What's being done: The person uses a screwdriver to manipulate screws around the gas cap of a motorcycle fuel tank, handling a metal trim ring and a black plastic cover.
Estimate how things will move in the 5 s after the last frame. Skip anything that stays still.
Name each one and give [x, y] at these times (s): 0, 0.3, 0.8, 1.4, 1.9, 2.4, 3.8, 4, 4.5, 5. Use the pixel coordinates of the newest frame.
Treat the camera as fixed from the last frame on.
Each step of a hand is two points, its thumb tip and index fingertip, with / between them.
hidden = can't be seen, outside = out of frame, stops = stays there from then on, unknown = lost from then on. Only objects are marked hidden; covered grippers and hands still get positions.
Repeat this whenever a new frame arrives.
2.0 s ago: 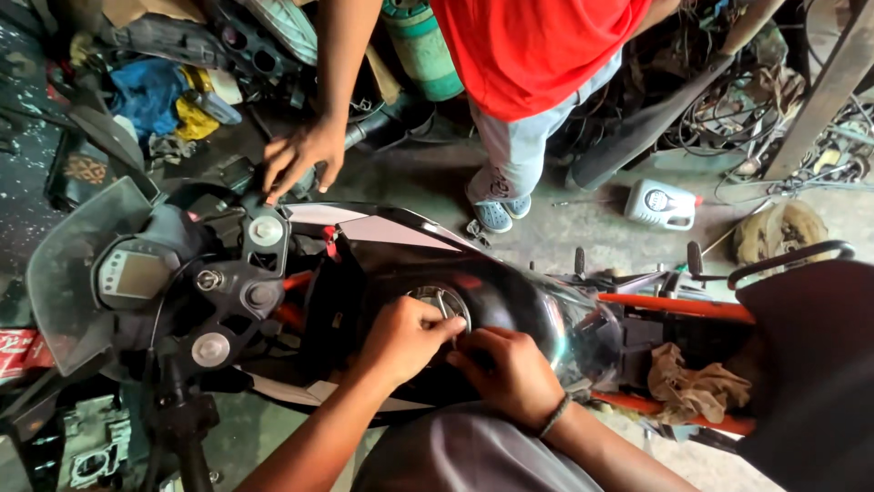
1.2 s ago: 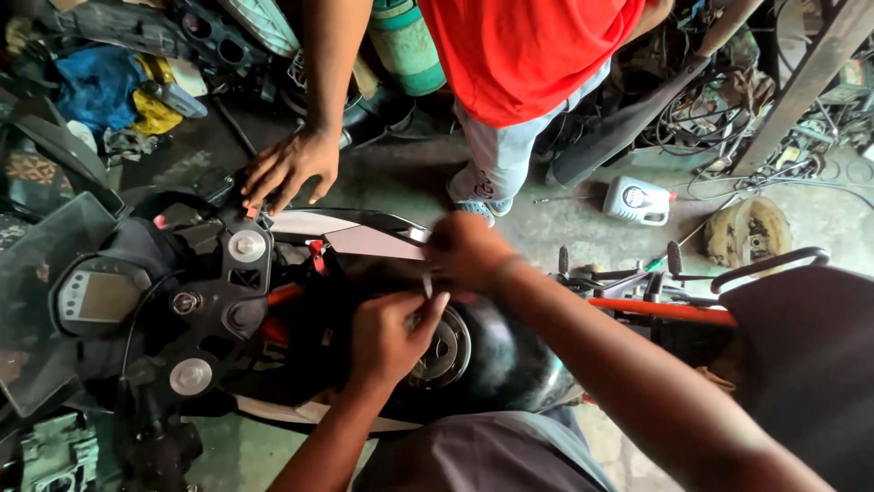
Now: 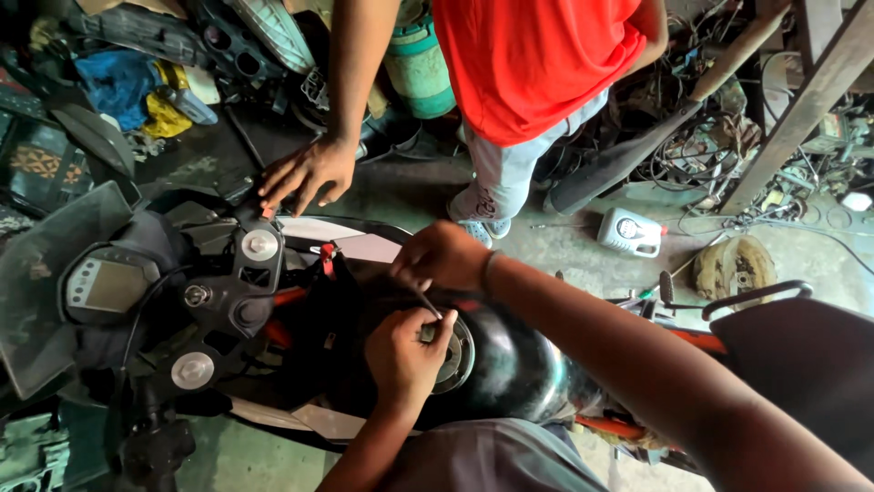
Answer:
thin silver L-shaped hex key (screwdriver): [427, 303] [436, 297] [450, 339] [457, 307] [462, 284] [457, 283] hidden [441, 293] [448, 288] [455, 278]
left hand: [454, 312]/[437, 323] [453, 315]/[439, 322] [456, 319]/[457, 308] [349, 296]/[349, 287] [438, 295]/[433, 294] [453, 303]/[448, 304] [445, 309]/[437, 309] [446, 308]/[441, 307] stops
right hand: [419, 272]/[402, 271] [431, 271]/[422, 268] [471, 408]/[453, 394] [394, 297]/[392, 289] [463, 246]/[475, 257] [454, 254]/[461, 261] [404, 269]/[418, 261] [423, 256]/[438, 250] [446, 275]/[444, 255] [452, 292]/[460, 266]

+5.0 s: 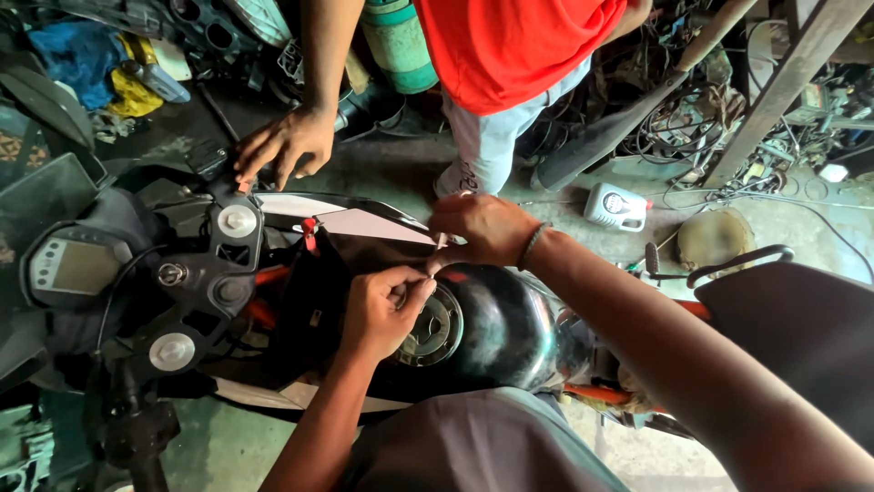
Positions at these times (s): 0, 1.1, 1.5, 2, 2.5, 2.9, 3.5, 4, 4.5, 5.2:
thin silver L-shaped hex key (screwdriver): [437, 254] [438, 294] [438, 309] [424, 292] [411, 275] [409, 265] hidden hidden hidden hidden
left hand: [433, 281]/[425, 282] [444, 323]/[462, 344] [435, 325]/[442, 359] [385, 268]/[373, 291] [418, 258]/[411, 269] [430, 279]/[421, 290] [436, 285]/[429, 284] [399, 295]/[394, 288] [469, 340]/[462, 334] [498, 296]/[503, 321]
right hand: [434, 268]/[441, 241] [423, 297]/[432, 288] [430, 311]/[413, 294] [399, 292]/[416, 288] [416, 255]/[388, 227] [414, 267]/[395, 248] [447, 276]/[462, 258] [429, 304]/[422, 289] [454, 290]/[443, 284] [462, 288]/[453, 277]

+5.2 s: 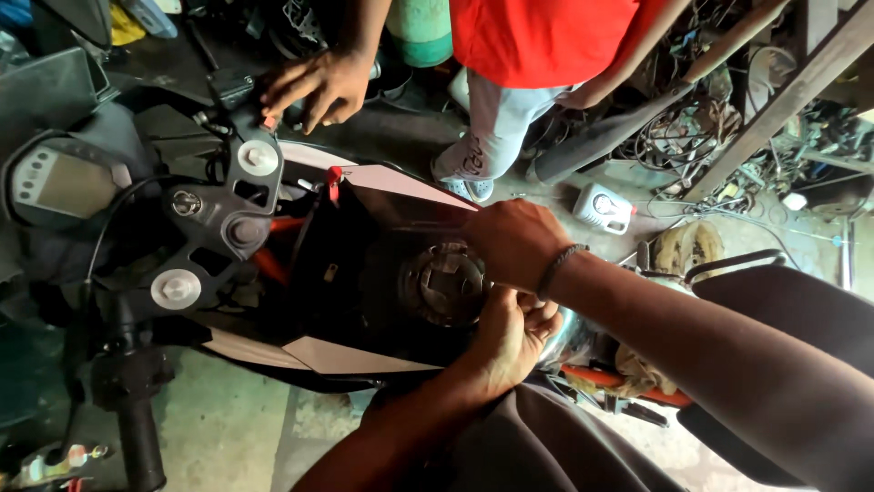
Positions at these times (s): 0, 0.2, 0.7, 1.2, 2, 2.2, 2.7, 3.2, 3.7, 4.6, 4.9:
thin silver L-shaped hex key (screwdriver): hidden hidden [473, 268] [473, 279] [452, 282] [449, 276] [443, 260] [455, 258] [467, 256] hidden hidden
left hand: [526, 270]/[531, 295] [526, 268]/[530, 292] [480, 281]/[499, 308] [475, 297]/[498, 324] [435, 295]/[424, 329] [423, 282]/[403, 312] [419, 270]/[393, 285] [437, 248]/[407, 246] [449, 245]/[442, 243] [469, 247]/[457, 248] [466, 248]/[454, 246]
right hand: [492, 257]/[482, 247] [488, 259]/[479, 249] [481, 261]/[456, 239] [484, 281]/[458, 270] [466, 276]/[465, 255] [457, 271]/[461, 248] [461, 260]/[472, 246] [464, 245]/[483, 255] [487, 260]/[450, 236] [466, 233]/[437, 216] [462, 236]/[443, 215]

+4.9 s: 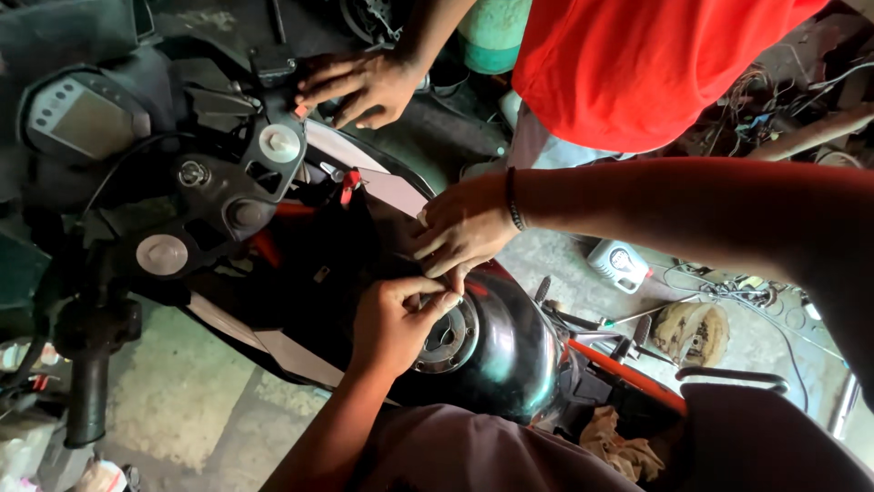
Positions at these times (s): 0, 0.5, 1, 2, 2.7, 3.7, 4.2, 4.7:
thin silver L-shaped hex key (screwdriver): hidden [463, 289] [475, 293] [498, 301] [468, 301] hidden hidden [431, 318]
left hand: [458, 298]/[447, 291] [461, 301]/[454, 289] [458, 296]/[456, 287] [475, 296]/[463, 292] [464, 299]/[457, 292] [456, 309]/[458, 290] [459, 361]/[430, 353] [429, 333]/[420, 343]
right hand: [457, 283]/[442, 257] [479, 284]/[469, 256] [473, 305]/[490, 300] [530, 311]/[524, 299] [508, 309]/[473, 323] [480, 298]/[483, 298] [454, 337]/[448, 318] [436, 322]/[428, 298]

